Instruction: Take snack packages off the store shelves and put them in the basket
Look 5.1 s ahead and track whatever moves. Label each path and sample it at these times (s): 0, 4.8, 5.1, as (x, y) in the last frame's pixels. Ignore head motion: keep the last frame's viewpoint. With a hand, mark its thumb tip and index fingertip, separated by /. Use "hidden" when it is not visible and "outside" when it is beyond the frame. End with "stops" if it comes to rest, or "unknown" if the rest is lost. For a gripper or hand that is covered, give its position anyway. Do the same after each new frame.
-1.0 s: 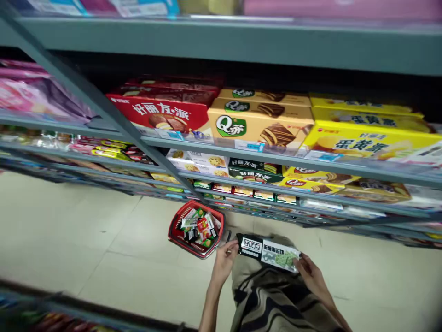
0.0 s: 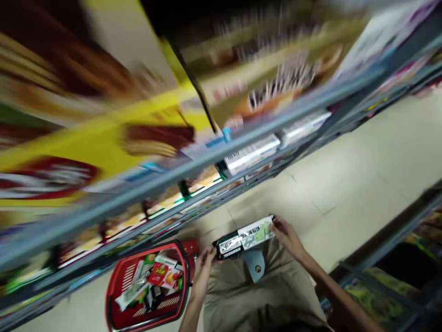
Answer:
black and white seaweed cracker pack: (245, 238) (238, 191) (240, 193)
left hand: (216, 248)/(216, 246) (219, 196)/(217, 194) (232, 207)/(230, 202)

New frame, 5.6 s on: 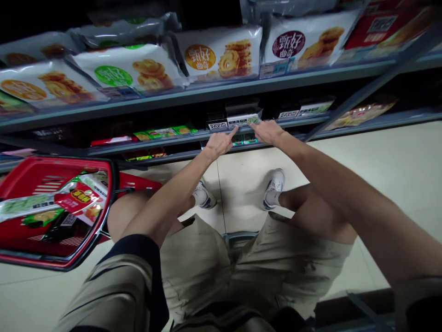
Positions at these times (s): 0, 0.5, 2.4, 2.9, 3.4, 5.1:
black and white seaweed cracker pack: (97, 185) (97, 185) (117, 196) hidden hidden (290, 119)
left hand: (231, 143)/(235, 126) (232, 140)/(235, 124) (117, 199)/(117, 206) unknown

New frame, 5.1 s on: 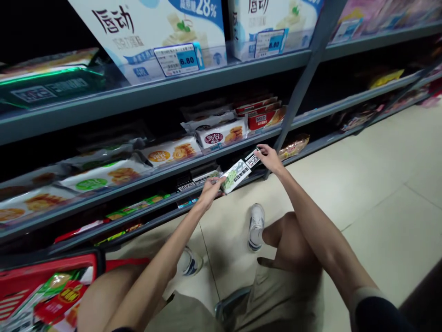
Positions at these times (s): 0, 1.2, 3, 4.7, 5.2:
black and white seaweed cracker pack: (242, 170) (208, 209) (249, 159) hidden (253, 162)
black and white seaweed cracker pack: (24, 312) (24, 312) hidden hidden (17, 304)
right hand: (254, 152)/(255, 147) (223, 204)/(225, 201) (263, 149)/(261, 148) (232, 201)/(235, 201) (230, 202)/(230, 199)

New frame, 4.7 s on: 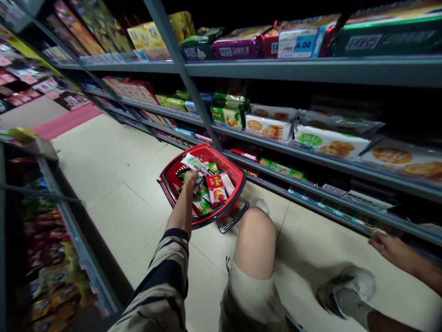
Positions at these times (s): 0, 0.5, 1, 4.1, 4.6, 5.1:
black and white seaweed cracker pack: hidden (214, 158) (233, 169) hidden hidden hidden
black and white seaweed cracker pack: (193, 187) (193, 187) (193, 187) (197, 188) (194, 186) (222, 177)
right hand: (368, 241)/(370, 244) (366, 240)/(360, 234) (347, 218)/(341, 213) (403, 228)/(401, 218) unknown

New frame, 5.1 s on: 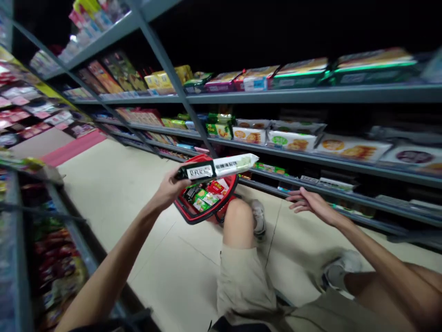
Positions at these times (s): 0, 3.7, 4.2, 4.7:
right hand: (301, 189)/(289, 195) (317, 227)/(314, 227) (323, 239)/(324, 244) (317, 231)/(317, 231)

